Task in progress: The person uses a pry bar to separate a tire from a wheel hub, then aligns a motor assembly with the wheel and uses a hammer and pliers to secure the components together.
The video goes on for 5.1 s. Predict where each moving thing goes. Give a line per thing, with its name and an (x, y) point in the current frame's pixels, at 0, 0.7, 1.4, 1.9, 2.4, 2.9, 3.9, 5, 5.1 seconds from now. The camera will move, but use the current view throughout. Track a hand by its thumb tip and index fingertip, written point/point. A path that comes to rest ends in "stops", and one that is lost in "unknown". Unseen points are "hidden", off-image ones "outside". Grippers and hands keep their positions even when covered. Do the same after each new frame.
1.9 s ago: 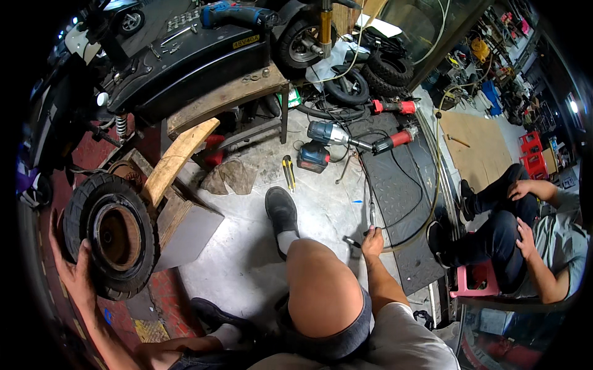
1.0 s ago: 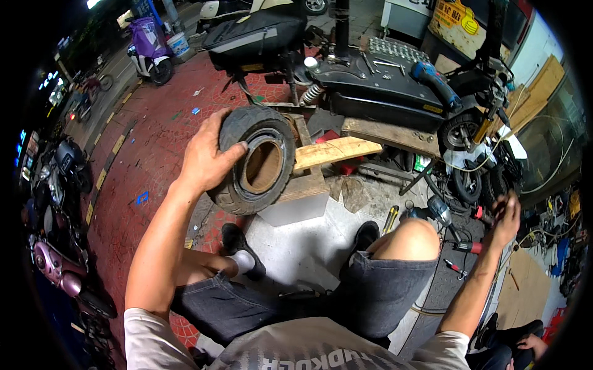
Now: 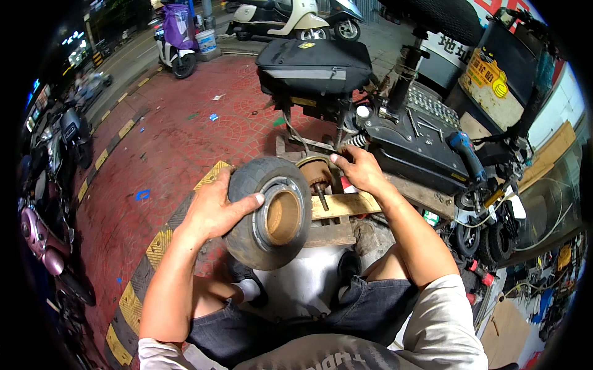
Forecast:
small wheel with black tire: (269, 213) (262, 212) (261, 213) (263, 212) (257, 214) (259, 214) (255, 218) (251, 218) (250, 218)
hub motor assembly with axle: (316, 173) (314, 174) (314, 175) (319, 176) (314, 177) (320, 178) (306, 167) (257, 163) (258, 163)
left hand: (258, 200)/(234, 172) (248, 196)/(226, 177) (245, 198)/(216, 179) (246, 197)/(219, 179) (239, 199)/(215, 186) (244, 200)/(217, 188) (223, 204)/(205, 202) (215, 189)/(222, 197) (214, 190)/(221, 196)
right hand: (332, 157)/(342, 157) (307, 157)/(313, 155) (303, 153)/(310, 157) (310, 156)/(316, 154) (302, 160)/(313, 159) (313, 173)/(313, 174) (300, 139)/(300, 143) (268, 138)/(262, 137) (266, 139)/(260, 138)

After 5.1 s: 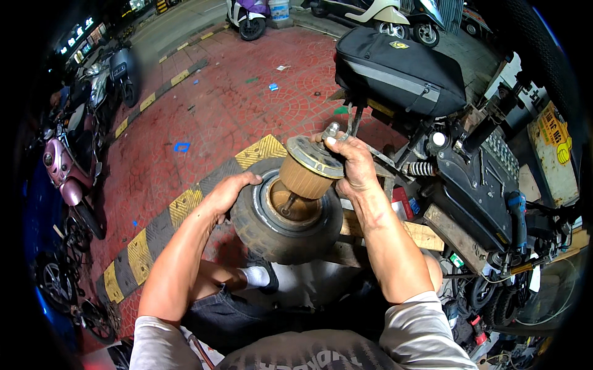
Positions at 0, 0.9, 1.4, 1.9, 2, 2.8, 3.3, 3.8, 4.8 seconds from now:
small wheel with black tire: (285, 216) (299, 199) (301, 197) (307, 196) (310, 196) (356, 196) (352, 193) (356, 196) (320, 187)
hub motor assembly with axle: (311, 167) (316, 173) (311, 168) (319, 167) (322, 166) (357, 176) (354, 173) (360, 178) (323, 167)
light wooden plank: (402, 233) (402, 233) (402, 233) (402, 233) (402, 233) (402, 233) (402, 233) (391, 236) (358, 251)
left hand: (255, 177)/(260, 183) (268, 147)/(278, 164) (262, 151)/(273, 173) (273, 146)/(281, 163) (274, 148)/(284, 163) (329, 170)/(307, 171) (294, 161)/(300, 184) (302, 189)/(324, 196) (289, 162)/(293, 170)
right hand: (327, 140)/(320, 136) (329, 148)/(327, 153) (334, 172)/(340, 165) (364, 173)/(348, 173) (367, 169)/(349, 173) (409, 174)/(404, 170) (405, 177)/(395, 176) (404, 176)/(389, 181) (363, 178)/(365, 185)

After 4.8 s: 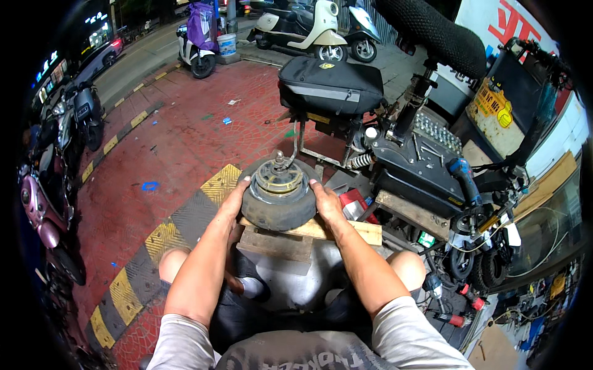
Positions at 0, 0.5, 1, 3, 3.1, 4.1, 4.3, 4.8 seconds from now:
small wheel with black tire: (279, 195) (284, 199) (294, 192) (292, 190) (293, 191) (308, 189) stops
hub motor assembly with axle: (279, 178) (287, 181) (299, 178) (294, 178) (296, 178) (294, 171) stops
light wooden plank: (315, 228) (315, 228) (315, 228) (315, 228) (315, 228) (365, 220) (349, 220) (336, 215)
left hand: (249, 176)/(254, 185) (251, 188)/(257, 195) (265, 185)/(262, 192) (259, 203)/(250, 201) (262, 211)/(255, 210) (285, 221)/(276, 232) (277, 216)/(262, 231) (270, 203)/(251, 219)
right hand: (314, 180)/(318, 188) (324, 184)/(323, 193) (335, 181)/(332, 186) (313, 227)/(341, 193) (310, 227)/(339, 190) (303, 221)/(324, 185) (390, 237)/(416, 212) outside

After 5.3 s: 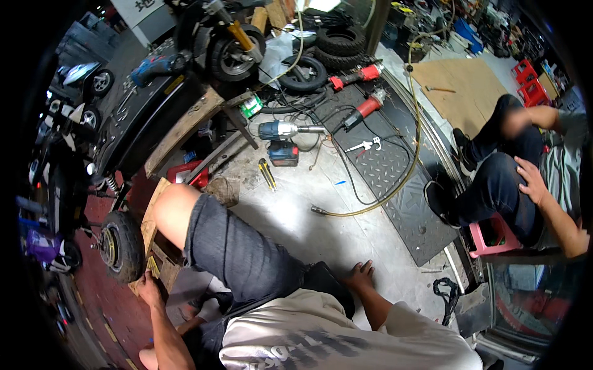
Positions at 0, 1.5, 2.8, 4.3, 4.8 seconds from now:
claw hammer with red handle: hidden (319, 364) (77, 221) (71, 168) (125, 190)
light wooden plank: (151, 220) (114, 240) stops
left hand: (145, 268)/(152, 276) (333, 343)/(336, 348) (106, 307)/(100, 307) (123, 237)/(106, 234) (123, 246)/(104, 239)
right hand: (338, 279)/(360, 263) (270, 213)/(264, 198) (80, 311)/(71, 286) (58, 225)/(63, 218) (92, 213)/(101, 212)

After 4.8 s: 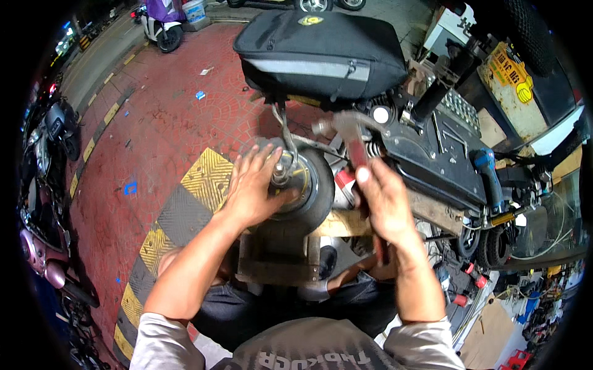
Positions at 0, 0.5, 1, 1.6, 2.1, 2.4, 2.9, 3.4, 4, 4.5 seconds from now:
small wheel with black tire: (295, 188) (272, 190) (277, 189) (282, 188) (284, 189) stops
claw hammer with red handle: (358, 162) (346, 213) (344, 212) (354, 196) (376, 147) (337, 175) (336, 170) (341, 156) (364, 137) (374, 139)
left hand: (291, 193)/(277, 149) (231, 177)/(228, 162) (283, 194)/(261, 164) (296, 197)/(269, 156) (298, 198)/(264, 159) (300, 197)/(266, 157) (299, 197)/(265, 158) (298, 196)/(264, 158) (301, 199)/(267, 154) (300, 214)/(273, 157)
right hand: (357, 170)/(352, 172) (342, 206)/(327, 207) (342, 207)/(329, 210) (337, 204)/(336, 199) (349, 164)/(360, 152) (342, 181)/(362, 166) (334, 188)/(352, 180) (341, 173)/(362, 168) (331, 169)/(347, 161) (302, 128)/(321, 147)

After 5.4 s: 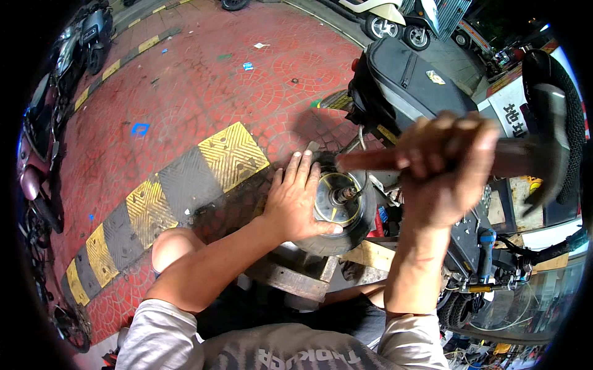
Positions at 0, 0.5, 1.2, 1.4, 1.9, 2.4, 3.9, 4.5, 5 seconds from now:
claw hammer with red handle: (482, 157) (412, 138) (501, 199) (403, 177) (429, 200) (396, 205) (388, 206) (391, 228) (393, 229)
left hand: (335, 229)/(311, 163) (334, 228)/(314, 165) (323, 227)/(316, 169) (326, 227)/(320, 167) (326, 228)/(319, 167) (334, 224)/(326, 168) (333, 226)/(322, 169) (331, 232)/(318, 177) (331, 230)/(318, 177)
right hand: (486, 128)/(445, 149) (393, 115)/(386, 136) (516, 182)/(454, 180) (371, 156)/(368, 167) (415, 175)/(402, 190) (399, 223)/(408, 222) (388, 222)/(399, 224) (392, 229)/(383, 230) (391, 231)/(380, 233)

